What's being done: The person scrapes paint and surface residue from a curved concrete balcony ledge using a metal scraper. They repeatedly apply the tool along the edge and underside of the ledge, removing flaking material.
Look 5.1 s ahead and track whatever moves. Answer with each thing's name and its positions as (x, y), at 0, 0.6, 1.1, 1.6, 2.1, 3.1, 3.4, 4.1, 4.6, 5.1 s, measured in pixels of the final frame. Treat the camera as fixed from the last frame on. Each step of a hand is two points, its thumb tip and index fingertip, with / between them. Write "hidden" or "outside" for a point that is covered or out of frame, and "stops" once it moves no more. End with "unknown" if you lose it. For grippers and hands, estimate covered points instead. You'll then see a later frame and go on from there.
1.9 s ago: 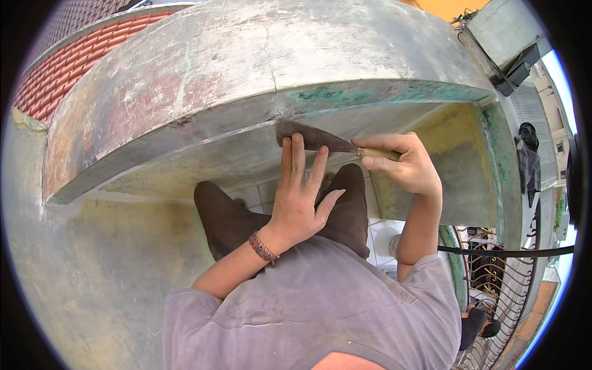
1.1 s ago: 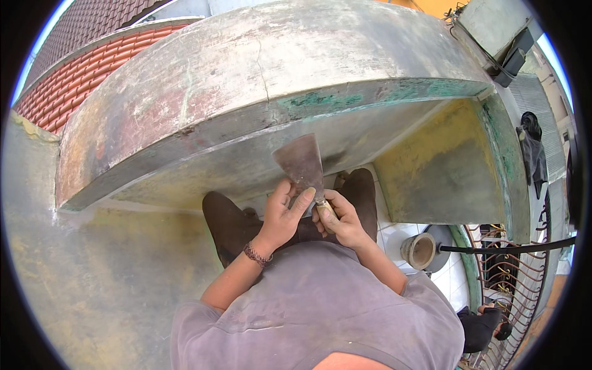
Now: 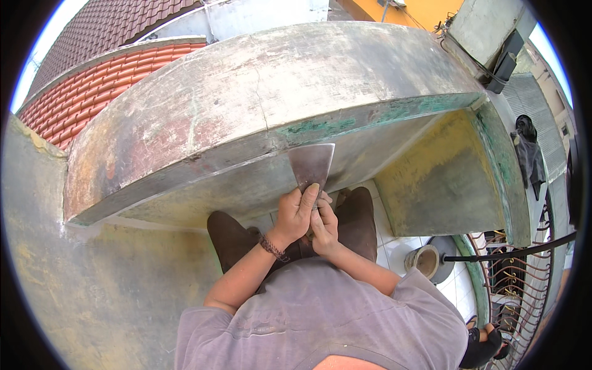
metal scraper with wooden handle: (312, 180) (311, 177) (312, 178) (312, 178) (310, 180) (312, 175) (317, 166) (316, 177) stops
left hand: (313, 187)/(322, 197) (315, 182)/(322, 195) (315, 183)/(323, 194) (315, 184)/(322, 196) (314, 186)/(322, 200) (316, 181)/(325, 194) (321, 173)/(330, 186) (319, 183)/(327, 198) stops
right hand: (315, 212)/(304, 200) (316, 209)/(303, 201) (313, 208)/(303, 201) (314, 209)/(304, 201) (313, 213)/(304, 206) (315, 208)/(304, 201) (320, 199)/(307, 195) (318, 213)/(308, 204) stops

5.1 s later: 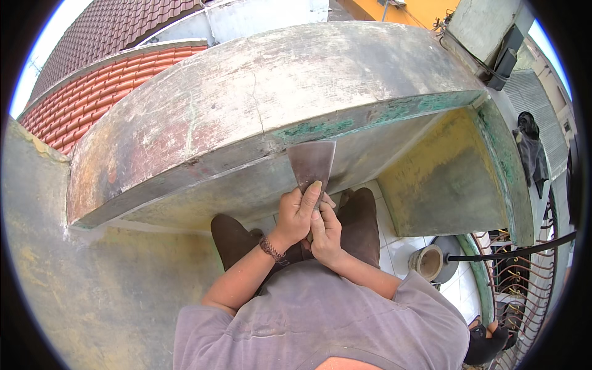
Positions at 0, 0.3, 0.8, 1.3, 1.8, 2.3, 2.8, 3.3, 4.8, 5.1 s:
metal scraper with wooden handle: (313, 179) (311, 177) (306, 178) (305, 179) (309, 177) (308, 172) (312, 174) (315, 176) (307, 173) (304, 162)
left hand: (316, 183)/(326, 200) (315, 184)/(324, 196) (310, 183)/(322, 200) (309, 186)/(319, 200) (312, 183)/(322, 199) (310, 175)/(322, 192) (317, 176)/(326, 196) (318, 178)/(328, 197) (312, 178)/(321, 197) (310, 170)/(320, 190)
right hand: (314, 211)/(304, 204) (313, 212)/(303, 204) (310, 212)/(301, 203) (309, 213)/(301, 207) (320, 213)/(300, 204) (316, 204)/(297, 204) (320, 206)/(299, 204) (321, 206)/(302, 210) (312, 209)/(295, 214) (311, 203)/(292, 202)

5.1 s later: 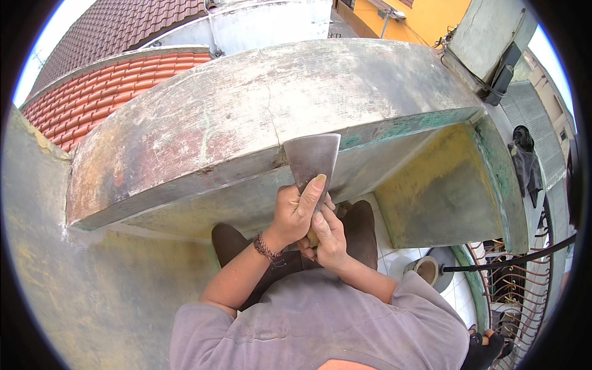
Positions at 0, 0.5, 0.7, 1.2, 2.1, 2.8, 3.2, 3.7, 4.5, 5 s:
metal scraper with wooden handle: (313, 177) (315, 186) (317, 189) (318, 181) (317, 186) (313, 188) (309, 184) (311, 190) (307, 190) (300, 192)
left hand: (320, 185)/(327, 204) (321, 190)/(329, 207) (321, 187)/(331, 210) (323, 186)/(331, 209) (322, 188)/(331, 213) (316, 188)/(327, 209) (313, 185)/(324, 210) (315, 190)/(327, 213) (311, 191)/(323, 210) (307, 195)/(313, 214)
right hand: (319, 216)/(300, 215) (319, 222)/(302, 222) (320, 222)/(302, 224) (321, 219)/(304, 224) (320, 223)/(303, 225) (316, 223)/(299, 224) (312, 222)/(296, 222) (314, 225)/(299, 227) (310, 224)/(296, 222) (301, 228)/(284, 225)

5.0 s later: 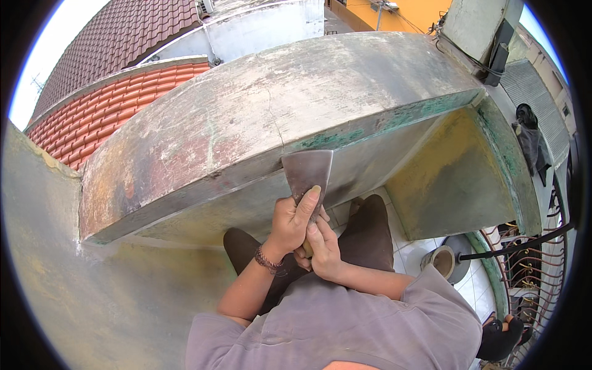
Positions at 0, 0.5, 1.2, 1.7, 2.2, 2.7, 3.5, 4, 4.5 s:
metal scraper with wooden handle: (309, 189) (298, 185) (314, 187) (314, 178) (321, 185) (319, 175) (316, 175) (318, 182) (315, 177)
left hand: (316, 191)/(324, 210) (306, 192)/(309, 212) (320, 188)/(325, 209) (322, 186)/(330, 206) (327, 185)/(335, 208) (326, 180)/(336, 207) stops
right hand: (313, 224)/(296, 223) (299, 226)/(280, 224) (317, 222)/(297, 222) (322, 220)/(304, 220) stops

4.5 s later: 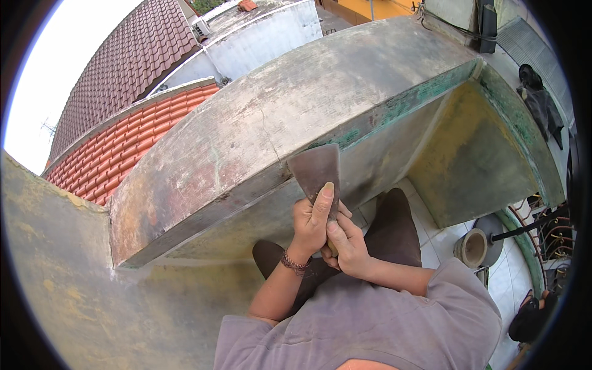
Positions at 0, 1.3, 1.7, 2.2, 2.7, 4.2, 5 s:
metal scraper with wooden handle: (320, 185) (333, 190) (332, 187) (330, 186) (336, 189) (331, 180) (335, 187)
left hand: (325, 189)/(342, 209) (338, 189)/(349, 201) (339, 186)/(349, 200) (336, 186)/(348, 202) (341, 185)/(353, 203) (336, 177)/(351, 198) (340, 183)/(352, 200)
right hand: (333, 222)/(317, 224) (347, 216)/(333, 229) (346, 213)/(330, 226) (344, 217)/(329, 227) (349, 216)/(334, 227) (345, 214)/(329, 223) (347, 216)/(331, 222)

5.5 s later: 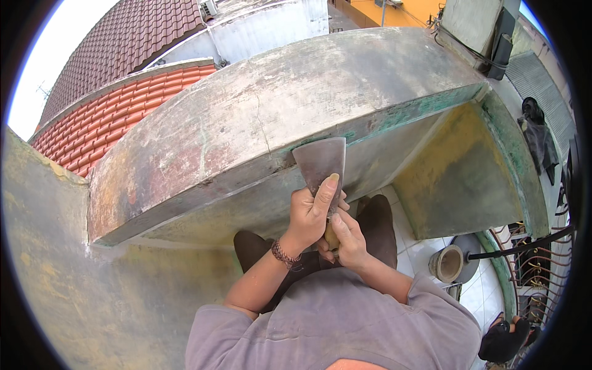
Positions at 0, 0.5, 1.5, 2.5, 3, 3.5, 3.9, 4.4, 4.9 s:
metal scraper with wooden handle: (324, 180) (328, 199) (328, 188) (326, 181) (326, 180) (324, 184) (321, 176) (319, 175) (322, 184)
left hand: (330, 179)/(340, 198) (332, 204)/(340, 203) (325, 187)/(334, 183) (322, 178)/(332, 183) (325, 178)/(334, 185) (322, 179)/(331, 187) (319, 177)/(330, 186) (316, 175)/(328, 181) (320, 177)/(330, 186)
right hand: (337, 214)/(315, 222) (348, 224)/(321, 243) (339, 214)/(319, 220) (329, 202)/(319, 225) stops

